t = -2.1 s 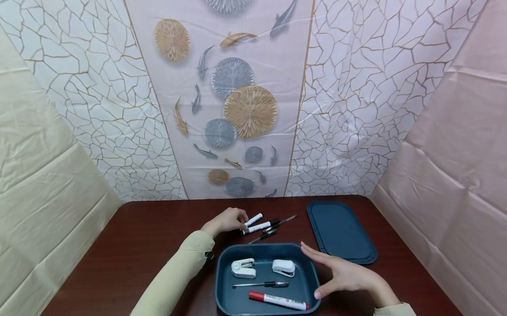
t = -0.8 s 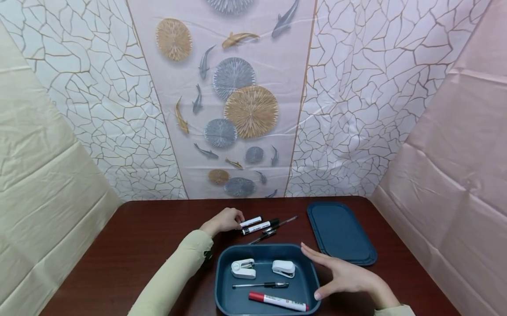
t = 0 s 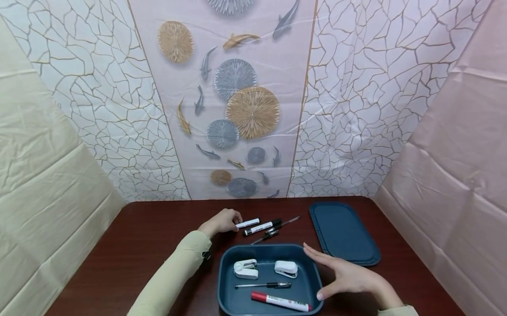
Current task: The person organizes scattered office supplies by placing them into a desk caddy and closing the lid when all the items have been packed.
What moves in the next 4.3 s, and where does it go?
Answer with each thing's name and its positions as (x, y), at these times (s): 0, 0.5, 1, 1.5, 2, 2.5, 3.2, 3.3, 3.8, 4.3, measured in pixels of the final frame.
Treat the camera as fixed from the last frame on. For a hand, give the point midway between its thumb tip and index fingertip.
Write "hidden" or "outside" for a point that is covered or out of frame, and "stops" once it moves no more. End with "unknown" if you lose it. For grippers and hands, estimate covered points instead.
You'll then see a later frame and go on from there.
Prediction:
white marker with black cap: (245, 225) (242, 223) (241, 214) (240, 208) (239, 201) (236, 195) (245, 195) (248, 195) (258, 201) (267, 210)
left hand: (246, 225) (242, 223) (242, 215) (241, 209) (239, 202) (236, 197) (245, 197) (247, 197) (258, 201) (268, 211)

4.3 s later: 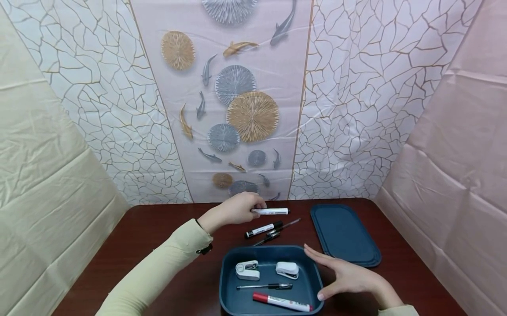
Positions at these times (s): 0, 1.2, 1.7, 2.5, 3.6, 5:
white marker with black cap: (268, 211) (271, 236) (273, 243) (274, 249) (281, 273) (283, 279)
left hand: (268, 212) (271, 235) (273, 241) (273, 247) (279, 269) (282, 274)

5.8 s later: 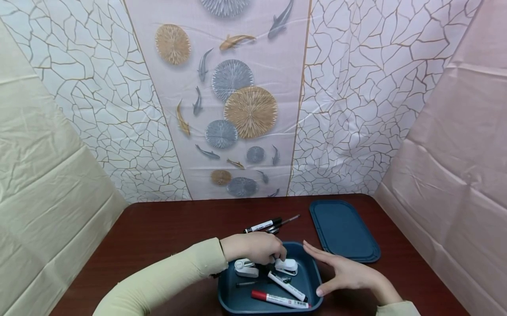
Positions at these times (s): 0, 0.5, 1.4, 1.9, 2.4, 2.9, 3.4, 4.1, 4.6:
left hand: (284, 260) (285, 245) (280, 227) (273, 208) (268, 206) (261, 208) (258, 213) (259, 224) (260, 230)

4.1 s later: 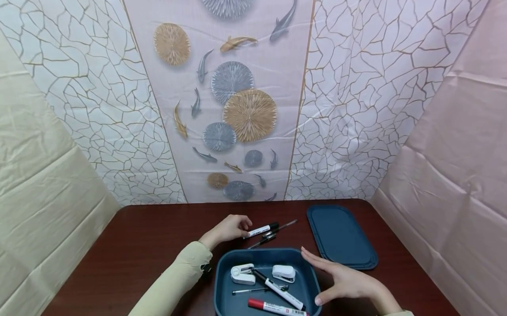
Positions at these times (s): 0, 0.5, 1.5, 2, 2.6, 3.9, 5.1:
white marker with black cap: (261, 230) (260, 230) (261, 229) (260, 229) (259, 230) (252, 205) (245, 164)
left hand: (256, 229) (257, 234) (256, 236) (255, 235) (255, 236) (247, 210) (238, 173)

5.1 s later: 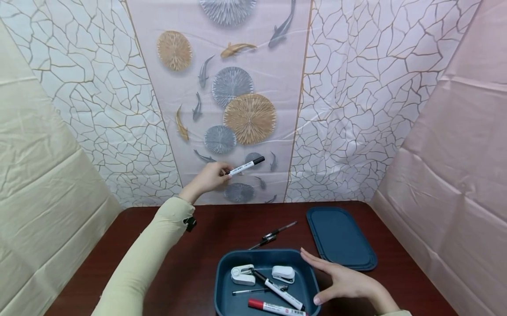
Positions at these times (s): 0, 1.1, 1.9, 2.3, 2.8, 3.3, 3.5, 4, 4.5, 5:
white marker with black cap: (245, 166) (253, 163) (263, 183) (268, 202) (271, 218) (270, 231) (273, 239) (274, 251) (274, 261) (277, 268)
left hand: (238, 174) (244, 171) (253, 185) (258, 201) (260, 216) (260, 227) (262, 233) (264, 243) (264, 252) (266, 259)

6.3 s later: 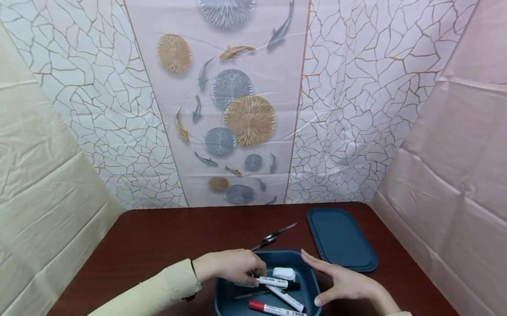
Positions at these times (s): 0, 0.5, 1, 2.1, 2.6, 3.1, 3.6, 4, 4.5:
white marker with black cap: (276, 283) (275, 294) (276, 307) stops
left hand: (267, 279) (263, 286) (264, 282) (280, 233) (282, 222) (279, 224) (270, 234) (267, 241) (265, 243)

